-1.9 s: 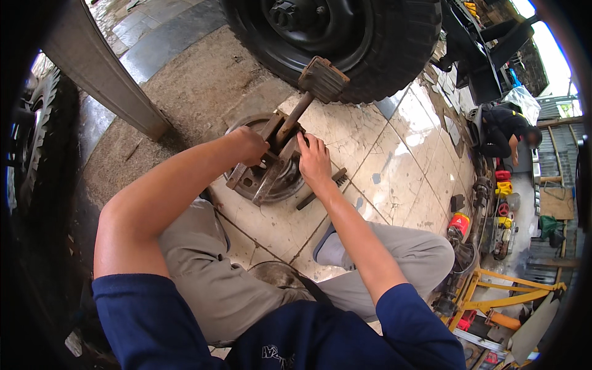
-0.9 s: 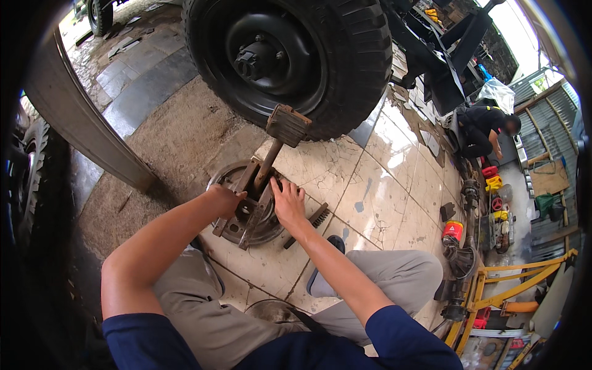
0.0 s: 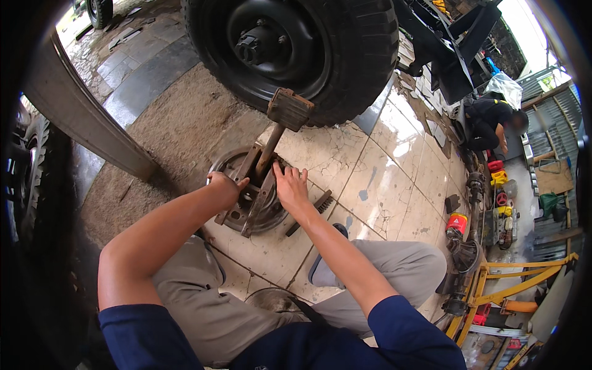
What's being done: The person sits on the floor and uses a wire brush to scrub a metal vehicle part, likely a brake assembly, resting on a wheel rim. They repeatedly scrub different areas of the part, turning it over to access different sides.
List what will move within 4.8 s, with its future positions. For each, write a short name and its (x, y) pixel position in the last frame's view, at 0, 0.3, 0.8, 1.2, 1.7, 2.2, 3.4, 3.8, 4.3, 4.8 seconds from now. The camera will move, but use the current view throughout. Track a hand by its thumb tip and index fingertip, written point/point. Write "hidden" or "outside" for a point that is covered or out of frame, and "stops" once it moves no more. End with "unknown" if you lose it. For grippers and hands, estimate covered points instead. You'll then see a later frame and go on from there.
small piece of sandpaper: (282, 168) (281, 167) (283, 167) (283, 166) (283, 166) (283, 166) (254, 231) (261, 212) (261, 205) (248, 216)
left hand: (226, 211)/(246, 179) (225, 209)/(247, 181) (221, 214)/(246, 183) (230, 214)/(246, 183) (228, 213)/(247, 180) (227, 218)/(248, 180) (230, 191)/(233, 177) (225, 193)/(225, 180) (222, 193)/(219, 178) (215, 193)/(213, 181)
right hand: (285, 184)/(277, 161) (283, 183)/(276, 162) (283, 183)/(279, 162) (284, 182)/(278, 163) (285, 181)/(277, 161) (285, 184)/(277, 161) (250, 247)/(246, 223) (253, 236)/(251, 209) (254, 237)/(244, 211) (248, 249)/(236, 220)

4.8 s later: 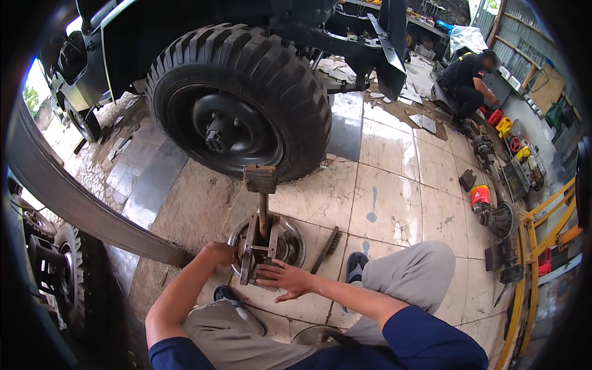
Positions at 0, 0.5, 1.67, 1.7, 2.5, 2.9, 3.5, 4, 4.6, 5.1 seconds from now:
small piece of sandpaper: (267, 272) (269, 264) (270, 267) (271, 267) (275, 258) (271, 271) (275, 261) (276, 257) stops
left hand: (237, 262)/(233, 253) (237, 252)/(235, 236) (248, 186)/(253, 161) (248, 186)/(253, 161) (242, 210)/(235, 182) (234, 251)/(236, 233) (250, 265)/(256, 246) (254, 272)/(240, 244) (254, 273)/(238, 255) (253, 270)/(238, 257)
right hand: (276, 299)/(258, 278) (273, 289)/(261, 264) (269, 288)/(265, 261) unknown

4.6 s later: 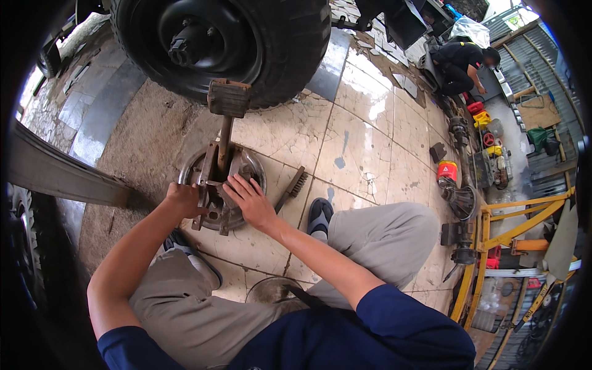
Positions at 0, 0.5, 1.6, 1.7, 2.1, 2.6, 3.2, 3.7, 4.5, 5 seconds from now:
small piece of sandpaper: (231, 196) (229, 195) (228, 195) (228, 193) (228, 185) (232, 188) (236, 189) (232, 208) (232, 226) (237, 190)
left hand: (207, 214)/(190, 192) (206, 211)/(190, 194) (200, 204)/(190, 191) (198, 201)/(189, 189) (197, 195)/(188, 184) (196, 190)/(190, 178) (196, 191)/(190, 178) unknown

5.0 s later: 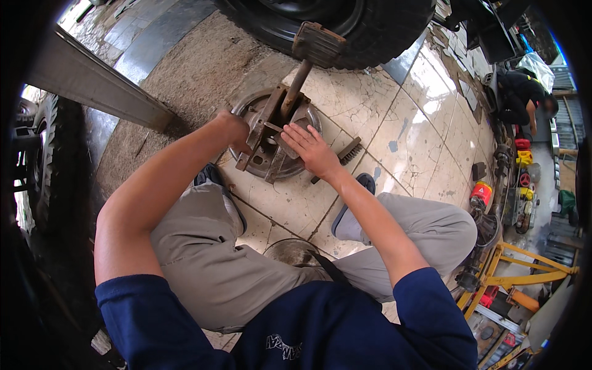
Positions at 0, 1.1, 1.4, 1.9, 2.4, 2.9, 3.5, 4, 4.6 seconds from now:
small piece of sandpaper: (292, 141) (305, 121) (313, 110) (307, 109) (308, 114) (309, 115) (300, 126) (298, 127) (263, 141)
left hand: (248, 157)/(235, 138) (248, 159)/(241, 139) (249, 159)/(240, 139) (247, 159)/(241, 140) (248, 160)/(242, 140) (247, 161)/(242, 140) (254, 103)/(253, 92) (311, 65)/(334, 30) (306, 65)/(323, 35)
right hand: (301, 152)/(283, 133) (303, 137)/(295, 114) (303, 126)/(299, 105) (307, 128)/(301, 105) (306, 133)/(307, 102) (309, 133)/(304, 104) (305, 145)/(301, 111) (303, 149)/(299, 117) (274, 152)/(258, 131)

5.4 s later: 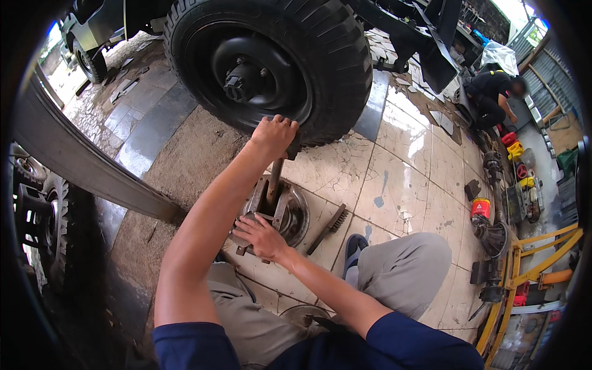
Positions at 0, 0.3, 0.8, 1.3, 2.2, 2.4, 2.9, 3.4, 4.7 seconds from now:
small piece of sandpaper: (242, 232) hidden hidden hidden (245, 234) (266, 248) (284, 214) (293, 193) (288, 191)
left hand: (281, 158)/(288, 127) (282, 154)/(288, 123) (284, 158)/(290, 125) (282, 162)/(289, 131) (289, 185)/(273, 160) (306, 169)/(281, 155) (301, 153)/(287, 150) (301, 149)/(289, 150) (294, 145)/(278, 156)
right hand: (252, 241)/(234, 230) (244, 232)/(231, 220) (240, 234)/(232, 223) (240, 229)/(231, 216) (247, 244)/(238, 229) (268, 258)/(258, 240) (281, 225)/(277, 213) (288, 203)/(284, 187) (281, 202)/(284, 187)

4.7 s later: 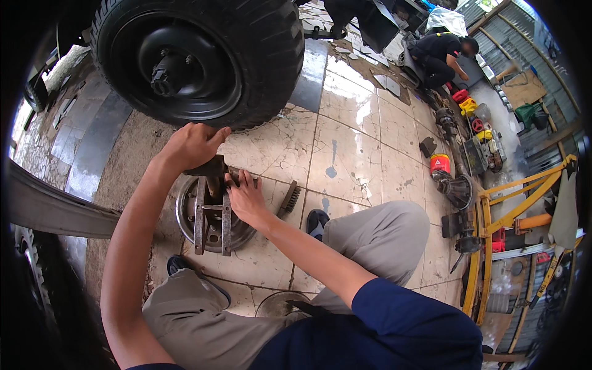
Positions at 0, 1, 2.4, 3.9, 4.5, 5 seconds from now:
small piece of sandpaper: (235, 179) (237, 185) (238, 191) (240, 198) (237, 206) (234, 201)
left hand: (228, 129)/(215, 144) (230, 129)/(215, 143) (231, 130)/(224, 131) (239, 131)/(230, 133) (238, 125)/(229, 126) (237, 124)/(229, 126)
right hand: (230, 192)/(230, 175) (232, 196)/(231, 180) (232, 204)/(230, 186) (234, 215)/(232, 196) (234, 222)/(229, 203) (232, 223)/(225, 204)

